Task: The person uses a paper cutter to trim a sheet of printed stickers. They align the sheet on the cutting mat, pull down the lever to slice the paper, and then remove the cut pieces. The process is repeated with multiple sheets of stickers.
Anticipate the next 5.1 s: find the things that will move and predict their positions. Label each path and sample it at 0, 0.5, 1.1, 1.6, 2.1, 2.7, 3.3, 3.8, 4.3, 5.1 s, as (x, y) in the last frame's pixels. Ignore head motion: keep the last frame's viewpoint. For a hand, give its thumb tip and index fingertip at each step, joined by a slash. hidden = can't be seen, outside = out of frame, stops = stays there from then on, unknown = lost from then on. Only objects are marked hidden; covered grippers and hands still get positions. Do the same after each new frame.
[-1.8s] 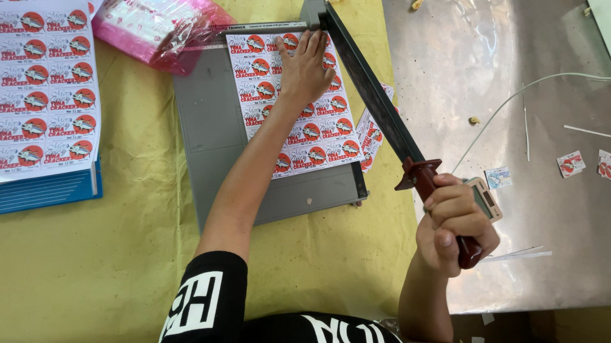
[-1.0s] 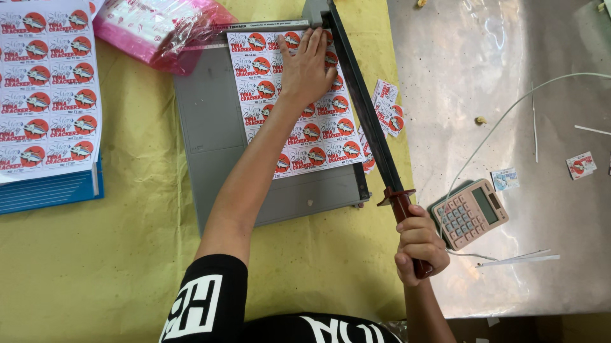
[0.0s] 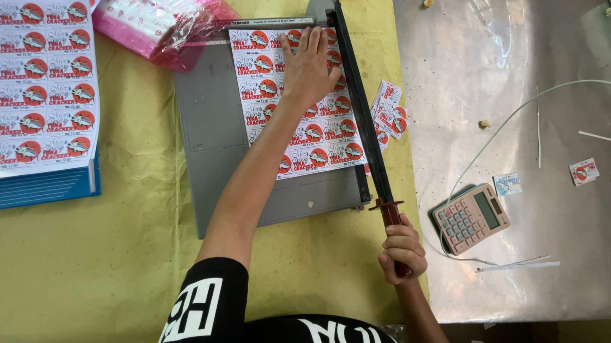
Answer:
paper cutter blade lever with dark red handle: (371, 149) (394, 145) (441, 122) (427, 134) (411, 141) (383, 145) (373, 142) (371, 143) (371, 142) (411, 138)
sheet of red and white printed stickers: (298, 102) (300, 102) (325, 109) (330, 96) stops
left hand: (336, 68)/(320, 31) (331, 67)/(316, 34) (330, 79)/(318, 44) (331, 62)/(322, 30) stops
right hand: (381, 251)/(386, 253) (414, 250)/(427, 244) (521, 184)/(508, 182) (489, 208)/(483, 205) (461, 228)/(459, 224) (407, 248)/(410, 245) (390, 246)/(393, 244) (383, 246)/(389, 244) (379, 242)/(387, 243) (466, 241)/(455, 225)

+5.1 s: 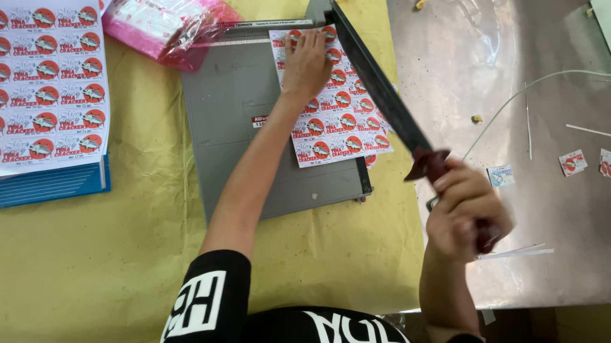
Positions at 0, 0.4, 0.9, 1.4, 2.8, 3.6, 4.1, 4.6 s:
paper cutter blade lever with dark red handle: (407, 129) (426, 109) (410, 118) (404, 121) (370, 134) stops
sheet of red and white printed stickers: (330, 95) (347, 101) (353, 95) (351, 92) (356, 90) stops
left hand: (327, 57)/(321, 30) (320, 83)/(307, 43) (328, 78)/(313, 39) (328, 78)/(314, 39) (327, 83)/(312, 39) (337, 134)/(319, 63) stops
right hand: (459, 226)/(449, 213) (492, 177)/(486, 179) (466, 191)/(462, 193) (455, 201)/(453, 203) (386, 234)/(392, 233) (379, 234)/(387, 236) stops

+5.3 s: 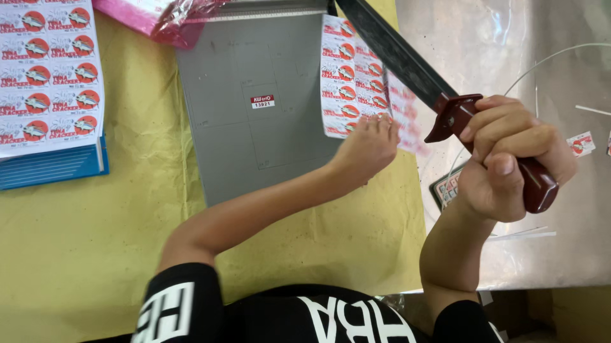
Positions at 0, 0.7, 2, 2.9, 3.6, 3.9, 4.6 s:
paper cutter blade lever with dark red handle: (434, 93) (423, 93) (400, 101) (372, 108) (364, 112) (376, 103) (419, 95)
sheet of red and white printed stickers: (368, 84) (290, 73) (292, 57) (283, 56) (284, 58) (280, 57) (301, 72)
left hand: (376, 140)/(382, 118) (333, 73)/(331, 41) (326, 34)/(321, 8) (325, 36)/(322, 9) (328, 35)/(321, 7) (321, 34)/(314, 4) (320, 57)/(312, 31)
right hand: (503, 152)/(497, 154) (484, 156)/(484, 154) (438, 183)/(438, 184) (391, 208)/(397, 209) (367, 211)/(379, 216) (411, 209)/(416, 201) (519, 199)/(486, 177)

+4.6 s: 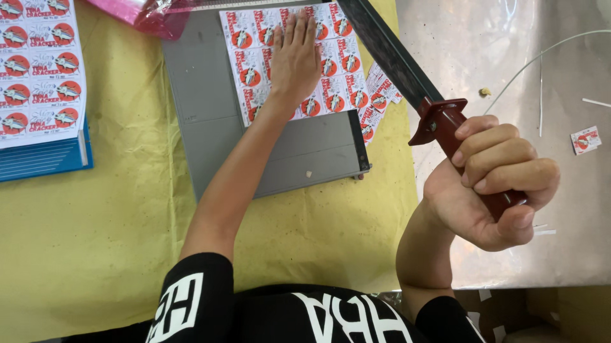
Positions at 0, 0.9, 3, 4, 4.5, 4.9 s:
paper cutter blade lever with dark red handle: (420, 93) (412, 91) (372, 100) (407, 86) (404, 88) (394, 90)
sheet of red and white printed stickers: (296, 62) (305, 41) (297, 46) (317, 41) stops
left hand: (316, 45)/(307, 18) (320, 21)/outside (324, 24)/(323, 9) (320, 34)/outside (319, 27)/outside (319, 26)/outside
right hand: (526, 211)/(490, 183) (506, 216)/(481, 191) (389, 209)/(393, 213) (468, 183)/(461, 178) (459, 188)/(455, 184) (440, 197)/(439, 195)

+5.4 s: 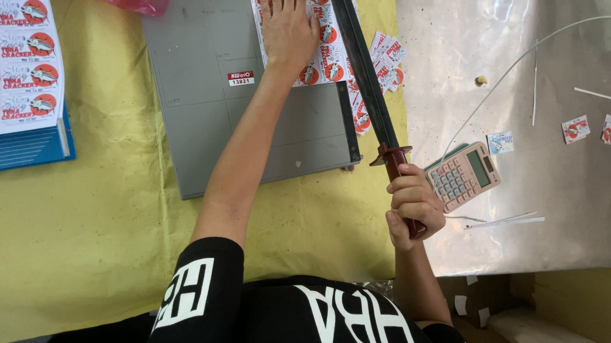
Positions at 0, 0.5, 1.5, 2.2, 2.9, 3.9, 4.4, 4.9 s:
paper cutter blade lever with dark red handle: (372, 93) (365, 96) (426, 82) (417, 86) (414, 89) (374, 92) (369, 92) (421, 83)
sheet of red and white printed stickers: (315, 30) (303, 30) (302, 39) (327, 28) (327, 29) (322, 30) (320, 31) (312, 29)
left hand: (315, 16)/outside (316, 16)/outside (295, 22)/outside (316, 11)/outside (317, 11)/outside unknown
right hand: (389, 211)/(399, 212) (379, 213)/(387, 213) (504, 229)/(512, 168) (507, 217)/(479, 182) (495, 224)/(473, 192) (396, 211)/(400, 209) (391, 216)/(392, 215) (534, 226)/(494, 172)

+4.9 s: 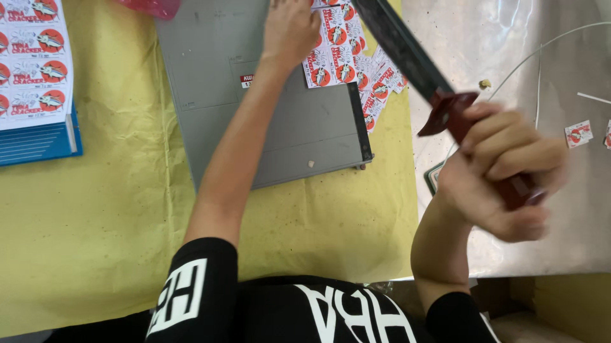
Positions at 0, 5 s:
paper cutter blade lever with dark red handle: (427, 81) (415, 99)
right hand: (535, 220)/(498, 169) (455, 196)/(455, 192)

